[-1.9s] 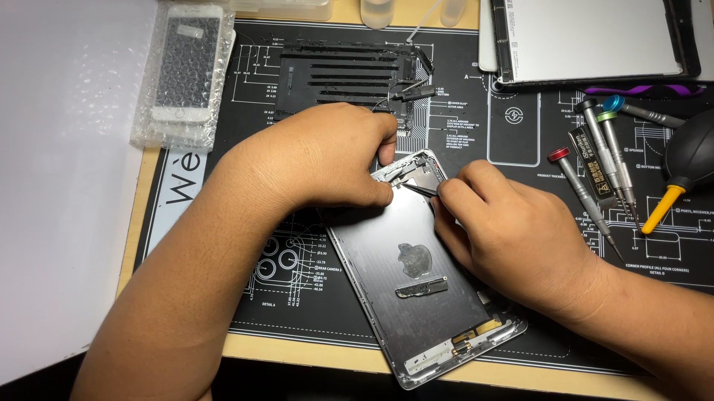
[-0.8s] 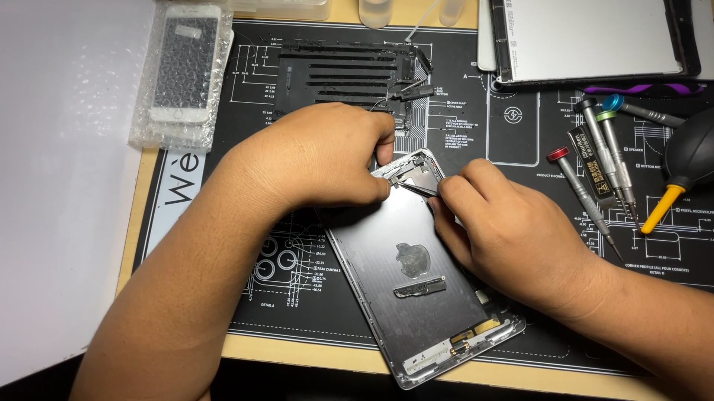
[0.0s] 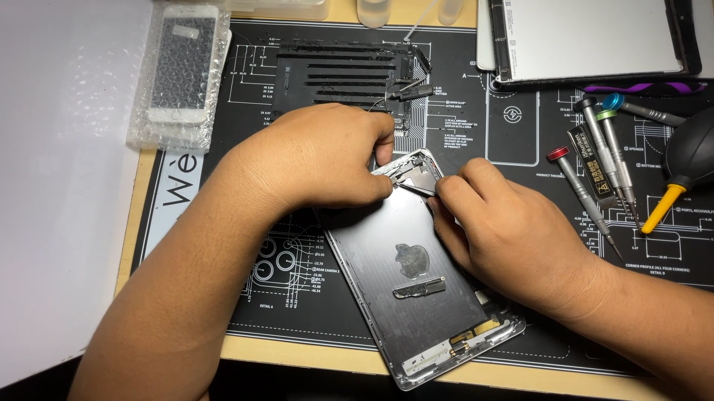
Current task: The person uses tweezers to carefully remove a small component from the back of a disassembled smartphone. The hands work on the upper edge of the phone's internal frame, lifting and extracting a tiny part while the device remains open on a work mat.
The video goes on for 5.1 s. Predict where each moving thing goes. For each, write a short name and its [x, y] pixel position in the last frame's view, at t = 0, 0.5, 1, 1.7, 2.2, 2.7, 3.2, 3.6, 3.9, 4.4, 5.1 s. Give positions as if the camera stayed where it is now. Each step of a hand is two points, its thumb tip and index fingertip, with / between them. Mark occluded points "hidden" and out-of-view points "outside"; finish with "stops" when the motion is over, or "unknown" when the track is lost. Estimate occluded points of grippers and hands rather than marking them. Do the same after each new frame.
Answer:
black metal tweezers: [423, 190] [422, 191] [419, 192] [420, 193] [420, 192] [425, 199] [415, 228] stops
left hand: [379, 185]/[375, 169] [386, 191]/[374, 168] [380, 188]/[376, 170] [381, 185]/[375, 170] [383, 186]/[377, 169] [378, 186]/[376, 170] [378, 185]/[378, 169] [371, 181]/[375, 173] [362, 178]/[376, 174] [377, 189]/[375, 173] [379, 190]/[375, 169]
right hand: [438, 204]/[456, 203] [439, 204]/[451, 201] [446, 217]/[441, 198] [448, 209]/[447, 200] [442, 206]/[451, 203] [428, 201]/[454, 200] [426, 231]/[401, 185] stops

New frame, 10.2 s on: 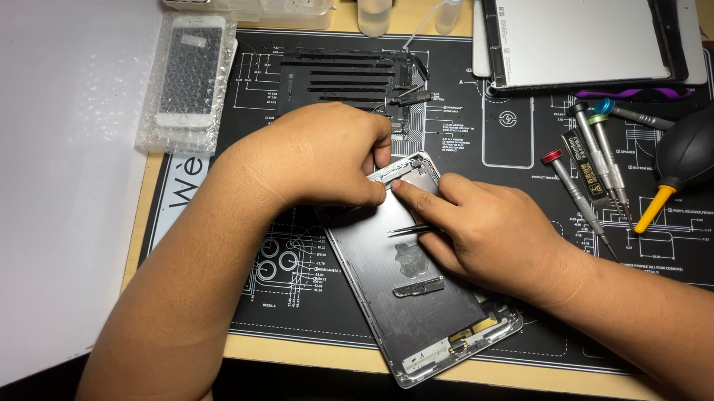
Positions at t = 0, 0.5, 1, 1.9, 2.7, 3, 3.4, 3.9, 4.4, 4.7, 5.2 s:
black metal tweezers: [417, 228] [416, 227] [414, 228] [416, 229] [419, 221] [418, 222] [418, 223] [423, 217] [431, 176] [428, 176] [423, 183]
left hand: [370, 191]/[375, 173] [369, 190]/[376, 173] [370, 192]/[375, 173] [381, 185]/[377, 171] [381, 191]/[377, 169] [383, 189]/[377, 171] [381, 187]/[375, 170] [377, 185]/[373, 170] [373, 188]/[374, 171] [387, 200]/[372, 172] [374, 181]/[395, 169]
right hand: [425, 230]/[400, 187] [423, 231]/[400, 188] [422, 233]/[399, 188] [422, 231]/[396, 186] [432, 221]/[406, 180] [434, 224]/[405, 178] [433, 224]/[408, 182] [428, 215]/[427, 196] [442, 181]/[445, 170] [438, 180]/[442, 168] [432, 182]/[441, 176]

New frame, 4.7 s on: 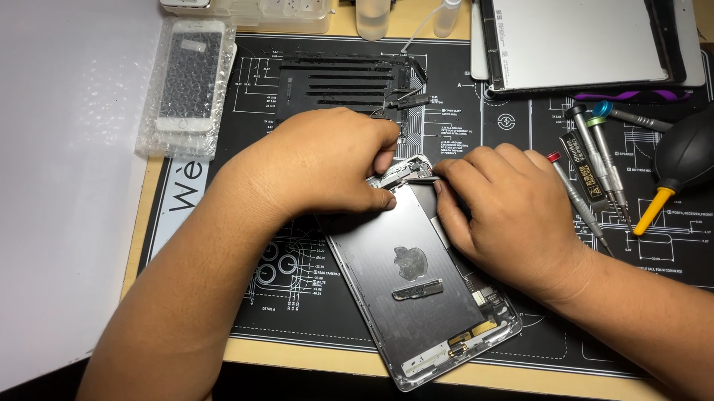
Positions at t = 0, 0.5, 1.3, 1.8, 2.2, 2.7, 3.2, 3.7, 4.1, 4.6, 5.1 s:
left hand: [386, 203]/[372, 176] [374, 185]/[394, 173] [375, 188]/[381, 181] [374, 189]/[384, 178] [382, 199]/[376, 182] [374, 192]/[382, 178] [374, 192]/[378, 180] [374, 195]/[378, 180] [375, 197]/[379, 184] [382, 188]/[382, 183] [381, 188]/[381, 183]

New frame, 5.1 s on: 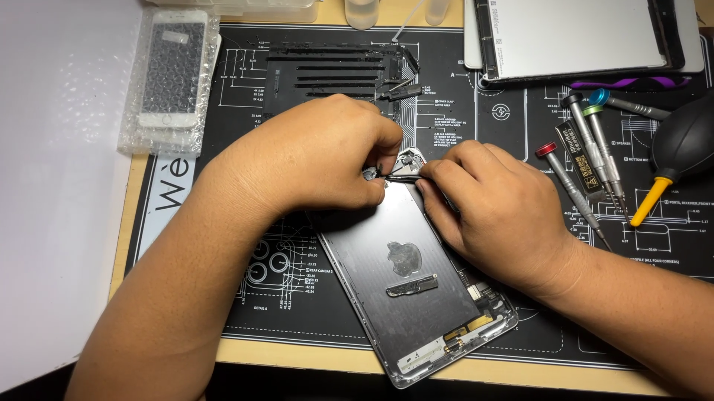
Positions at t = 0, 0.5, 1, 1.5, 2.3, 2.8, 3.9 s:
left hand: [373, 183]/[373, 177] [371, 185]/[373, 176] [371, 185]/[371, 176] [369, 186]/[370, 179] [375, 180]/[383, 166] [375, 177]/[383, 169] [372, 188]/[380, 163]

